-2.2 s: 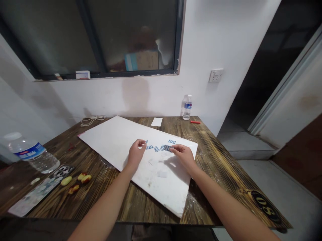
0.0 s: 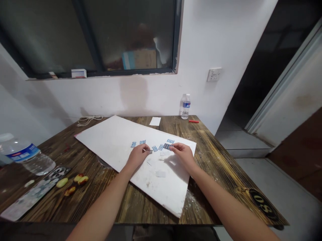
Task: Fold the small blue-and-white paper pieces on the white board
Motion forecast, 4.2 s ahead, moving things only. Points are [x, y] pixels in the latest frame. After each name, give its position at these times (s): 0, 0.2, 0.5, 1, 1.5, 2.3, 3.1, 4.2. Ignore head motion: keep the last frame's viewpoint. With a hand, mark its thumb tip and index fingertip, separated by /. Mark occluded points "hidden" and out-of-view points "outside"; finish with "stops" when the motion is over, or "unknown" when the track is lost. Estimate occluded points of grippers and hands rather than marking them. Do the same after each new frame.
stack of blue-and-white paper pieces: [167, 147] [167, 148] [164, 150] [162, 153] [166, 146] stops
blue-and-white paper piece: [149, 151] [152, 150] [161, 153] hidden hidden hidden hidden hidden
blue-and-white paper piece: [155, 149] [155, 149] [155, 149] [155, 149] [155, 149] [155, 150] [156, 155] [157, 156]
left hand: [150, 152]/[150, 152] [152, 150]/[152, 150] [159, 155]/[154, 155] [160, 153]/[153, 156] [153, 150]/[153, 144] [154, 154]/[153, 148] [157, 157]/[156, 154] [156, 157]/[153, 156]
right hand: [169, 147]/[170, 147] [169, 148]/[169, 148] [166, 151]/[166, 150] [164, 155]/[164, 154] [169, 148]/[169, 147] stops

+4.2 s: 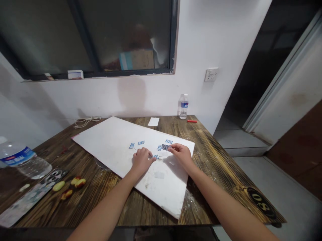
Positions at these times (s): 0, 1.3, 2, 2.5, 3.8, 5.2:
stack of blue-and-white paper pieces: [166, 147] [160, 156] [168, 144] [168, 145] [166, 147] [160, 156]
blue-and-white paper piece: [159, 148] [159, 148] [159, 148] [156, 151] [151, 156] hidden
left hand: [154, 158]/[151, 157] [157, 156]/[156, 156] [159, 157]/[159, 148] [155, 154]/[156, 154] [153, 158]/[153, 158] [156, 157]/[156, 156]
right hand: [168, 148]/[168, 148] [163, 157]/[162, 156] [170, 146]/[171, 146] [170, 146]/[170, 146] [168, 148]/[169, 148] [163, 158]/[161, 156]

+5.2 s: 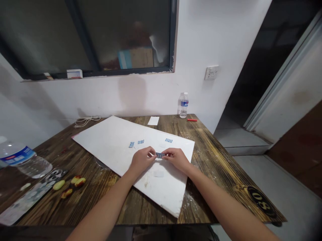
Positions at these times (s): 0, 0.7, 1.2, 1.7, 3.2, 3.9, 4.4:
stack of blue-and-white paper pieces: [159, 155] [160, 159] [159, 156] [156, 149] stops
blue-and-white paper piece: [169, 140] [169, 140] [169, 140] [168, 140] [172, 152] stops
right hand: [163, 157]/[160, 155] [163, 161]/[161, 161] [163, 157]/[161, 154] [172, 147]/[169, 142] [175, 154]/[176, 154] [172, 154]/[174, 151] [172, 155]/[173, 153]

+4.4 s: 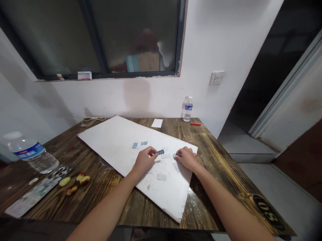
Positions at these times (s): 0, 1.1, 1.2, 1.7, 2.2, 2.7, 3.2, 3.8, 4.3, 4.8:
stack of blue-and-white paper pieces: [160, 152] [161, 153] [161, 152] [160, 153] [161, 153] [161, 152] [161, 152] [161, 153] [163, 155] [166, 158]
blue-and-white paper piece: [175, 155] [175, 156] [175, 155] [176, 156] [176, 156] [179, 146] [176, 148] [173, 149] hidden hidden
left hand: [157, 154]/[157, 155] [158, 154]/[157, 155] [158, 154]/[157, 155] [157, 154]/[156, 155] [157, 154]/[157, 155] [157, 154]/[157, 155] [158, 154]/[157, 155] [158, 155]/[157, 155] [159, 157]/[159, 157] [164, 163]/[163, 161]
right hand: [175, 158]/[177, 156] [174, 157]/[178, 156] [174, 157]/[178, 156] [178, 151]/[180, 154] [180, 156]/[182, 157] [183, 148]/[184, 150] [176, 149]/[182, 152] [173, 151]/[177, 150] [168, 156]/[168, 155] [169, 159]/[165, 154]

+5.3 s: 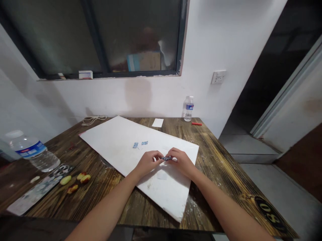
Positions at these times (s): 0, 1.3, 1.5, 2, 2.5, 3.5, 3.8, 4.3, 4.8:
stack of blue-and-white paper pieces: [168, 158] [169, 153] [169, 153] [169, 153] [167, 154] [166, 158] [166, 162] [167, 166] [166, 163]
blue-and-white paper piece: [135, 145] [137, 147] [138, 148] [139, 145] [153, 147] hidden hidden hidden hidden
left hand: [163, 160]/[164, 160] [139, 151]/[137, 150] [138, 151]/[138, 150] [137, 146]/[138, 146] [150, 146]/[149, 147] [162, 161]/[165, 154] [160, 163]/[166, 162] [160, 165]/[163, 165] [163, 166]/[165, 164]
right hand: [168, 161]/[166, 159] [170, 155]/[171, 155] [170, 155]/[171, 156] [171, 155]/[171, 155] [169, 155]/[169, 155] [168, 160]/[168, 158] [166, 165]/[168, 164] [170, 168]/[168, 165] [167, 165]/[164, 160]

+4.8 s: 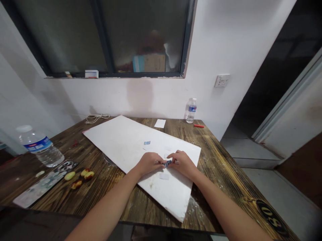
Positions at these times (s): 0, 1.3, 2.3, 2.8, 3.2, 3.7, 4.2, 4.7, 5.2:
stack of blue-and-white paper pieces: [168, 163] [164, 163] [165, 158] [170, 148] [166, 151] [167, 155] [168, 161] [167, 159] [161, 149]
blue-and-white paper piece: [147, 143] [147, 143] [152, 147] [165, 150] hidden hidden hidden hidden hidden
left hand: [165, 166]/[167, 164] [152, 150]/[151, 145] [150, 147]/[153, 146] [163, 153]/[165, 150] [164, 154]/[160, 153] [166, 157]/[166, 152] [163, 162]/[166, 164] [166, 160]/[167, 160] [159, 150]/[158, 150]
right hand: [169, 165]/[167, 160] [169, 164]/[169, 164] [170, 159]/[171, 161] [172, 151]/[175, 153] [169, 154]/[171, 156] [172, 157]/[171, 158] [173, 163]/[171, 163] [171, 160]/[170, 161] [178, 169]/[177, 160]

